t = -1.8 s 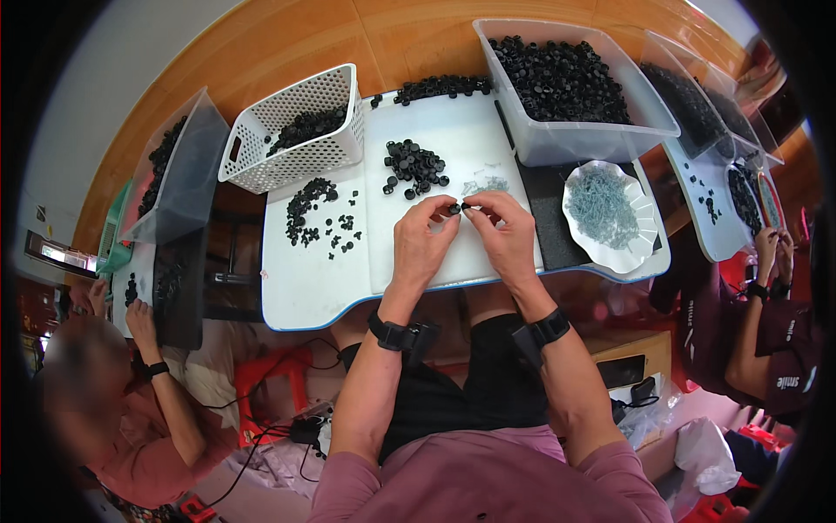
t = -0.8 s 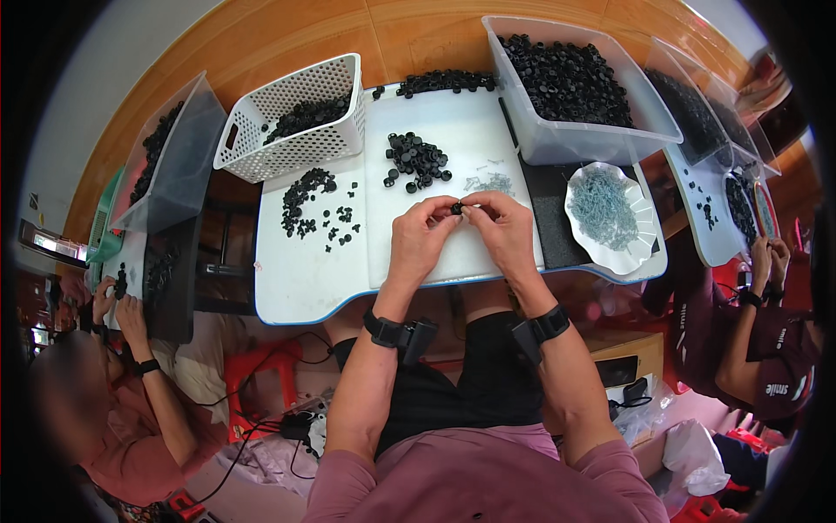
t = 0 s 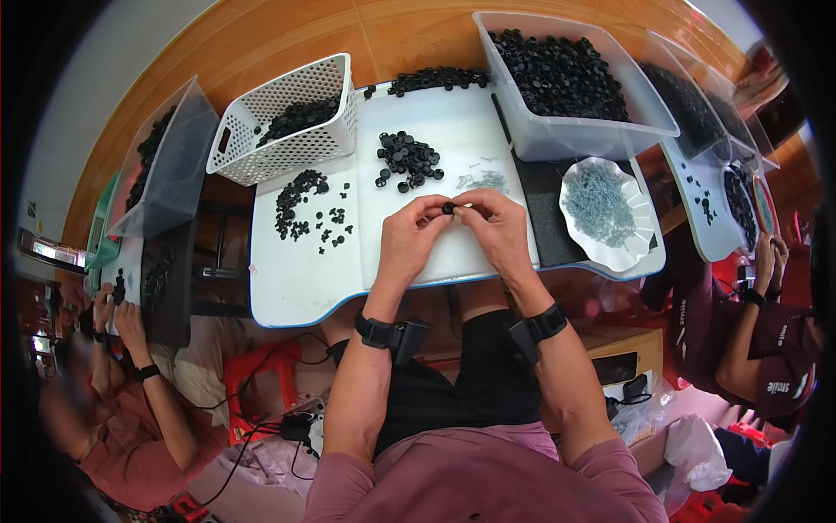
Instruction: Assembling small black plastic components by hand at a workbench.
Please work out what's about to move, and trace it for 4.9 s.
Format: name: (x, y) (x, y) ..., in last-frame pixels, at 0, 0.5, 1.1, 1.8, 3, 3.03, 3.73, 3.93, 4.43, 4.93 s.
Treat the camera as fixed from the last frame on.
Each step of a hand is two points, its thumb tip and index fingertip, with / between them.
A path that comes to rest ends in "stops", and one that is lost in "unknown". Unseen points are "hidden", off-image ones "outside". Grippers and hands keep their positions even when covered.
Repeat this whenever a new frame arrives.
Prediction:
small black plastic wheel: hidden hidden hidden hidden (473, 192) (473, 192) (473, 192) (473, 192) (448, 205) (445, 202)
left hand: (448, 218)/(445, 200) (449, 219)/(445, 201) (449, 219)/(445, 205) (449, 219)/(441, 205) (440, 211)/(437, 202) (439, 211)/(434, 201) (336, 119)/(321, 103) (375, 137)/(368, 117) (449, 215)/(444, 202) (448, 214)/(445, 198)
right hand: (460, 210)/(455, 199) (459, 210)/(454, 200) (460, 211)/(457, 204) (459, 216)/(452, 209) (490, 194)/(492, 184) (484, 195)/(487, 185) (481, 193)/(485, 187) (502, 183)/(503, 179) (512, 195)/(510, 189) (505, 191)/(507, 188)

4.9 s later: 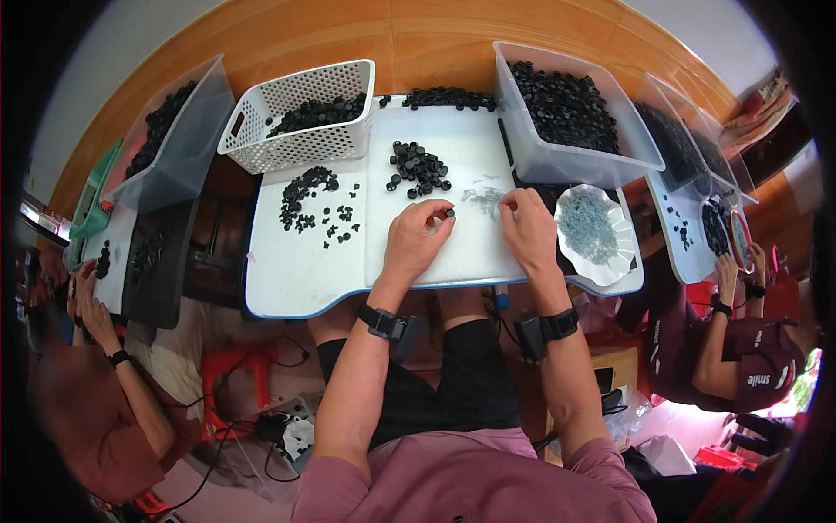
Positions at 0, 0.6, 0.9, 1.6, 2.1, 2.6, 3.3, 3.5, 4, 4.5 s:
small black plastic wheel: hidden hidden hidden hidden hidden hidden hidden hidden (385, 184) (390, 200)
left hand: (450, 223)/(449, 208) (452, 225)/(444, 213) (452, 228)/(447, 215) (453, 225)/(444, 213) (449, 219)/(441, 208) (446, 217)/(441, 204) (454, 229)/(455, 212) (450, 226)/(453, 210) (388, 191)/(378, 178) (392, 204)/(385, 198)
right hand: (504, 207)/(505, 205) (466, 216)/(466, 205) (463, 220)/(463, 208) (464, 218)/(466, 212) (460, 224)/(464, 218) (468, 215)/(469, 205) (463, 223)/(462, 211) (461, 221)/(461, 210) (465, 209)/(463, 201) (456, 210)/(456, 201)

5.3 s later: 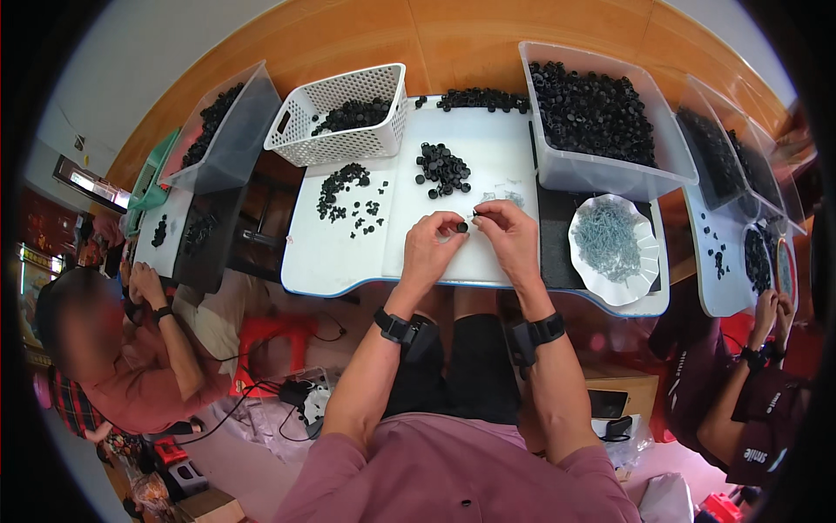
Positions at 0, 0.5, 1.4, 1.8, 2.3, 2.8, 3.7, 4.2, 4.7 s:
small black plastic wheel: (475, 213) (468, 224) (466, 227) (468, 226) (468, 228) (468, 228) (467, 230) stops
right hand: (476, 220)/(478, 209) (471, 230)/(467, 219) (474, 227)/(471, 221) (474, 227)/(472, 220) (476, 229)/(472, 220) (476, 231)/(472, 223) (475, 232)/(472, 225) (470, 236)/(463, 222) (518, 210)/(521, 200)

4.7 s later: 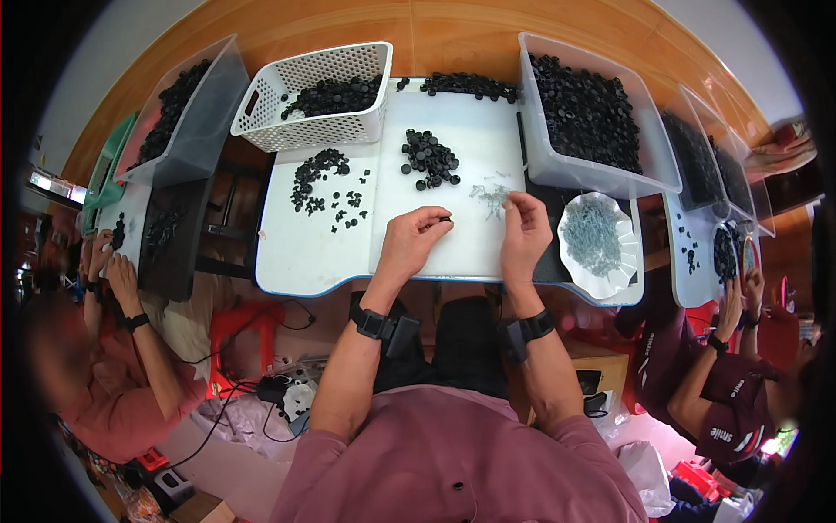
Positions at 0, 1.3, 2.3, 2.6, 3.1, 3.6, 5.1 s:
small black plastic wheel: hidden hidden (428, 190) (442, 209) (448, 213) stops
left hand: (446, 227)/(446, 218) (420, 192)/(414, 181) (430, 197)/(429, 186) (442, 216)/(440, 204) (448, 219)/(447, 207) stops
right hand: (506, 204)/(510, 194) (473, 217)/(472, 210) (468, 213)/(471, 201) (462, 214)/(464, 199) (460, 215)/(463, 201) stops

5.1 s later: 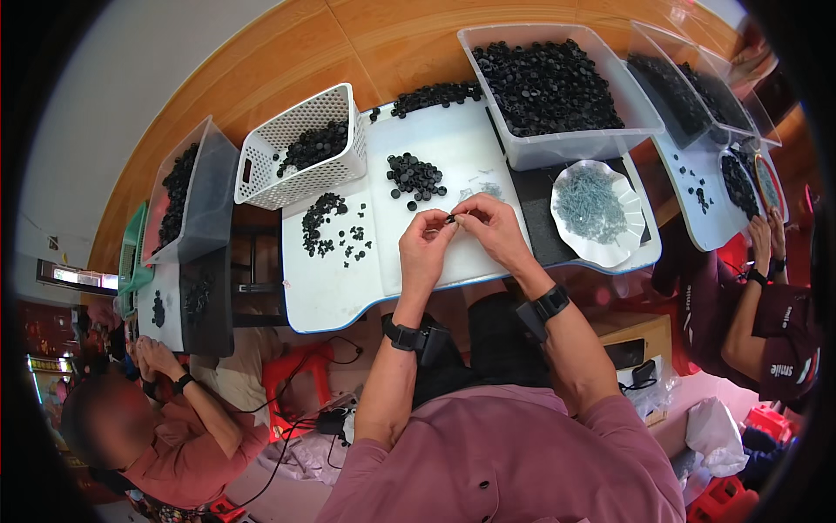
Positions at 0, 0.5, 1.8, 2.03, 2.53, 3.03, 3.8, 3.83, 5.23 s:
small black plastic wheel: (411, 205) (411, 205) (450, 221) (449, 220) (450, 221) (450, 221) (450, 221) (450, 221) (441, 220)
right hand: (460, 217)/(457, 212) (464, 219)/(459, 213) (461, 223)/(458, 213) (460, 223)/(458, 214) (463, 221)/(458, 213) (462, 221)/(460, 215) (462, 220)/(459, 214) (462, 220)/(459, 214) (486, 202)/(484, 194)

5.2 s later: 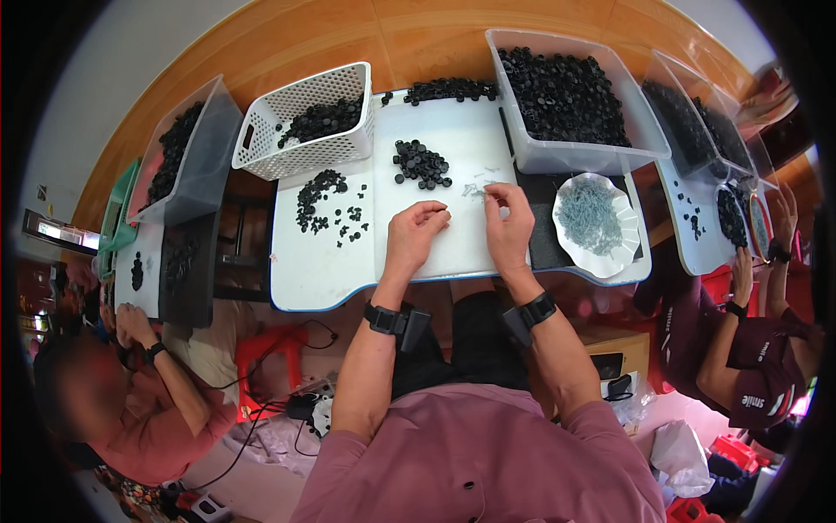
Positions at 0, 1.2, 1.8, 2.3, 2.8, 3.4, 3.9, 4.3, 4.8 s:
small black plastic wheel: hidden hidden hidden hidden (420, 188) (464, 212) stops
left hand: (445, 213)/(445, 208) (448, 219)/(444, 207) (424, 194)/(420, 186) (389, 158)/(383, 142) (425, 195)/(418, 183) (466, 219)/(464, 205) stops
right hand: (487, 198)/(486, 190) (496, 204)/(492, 199) (493, 206)/(494, 201) (489, 202)/(491, 196) (491, 200)/(491, 194) (475, 210)/(475, 204) stops

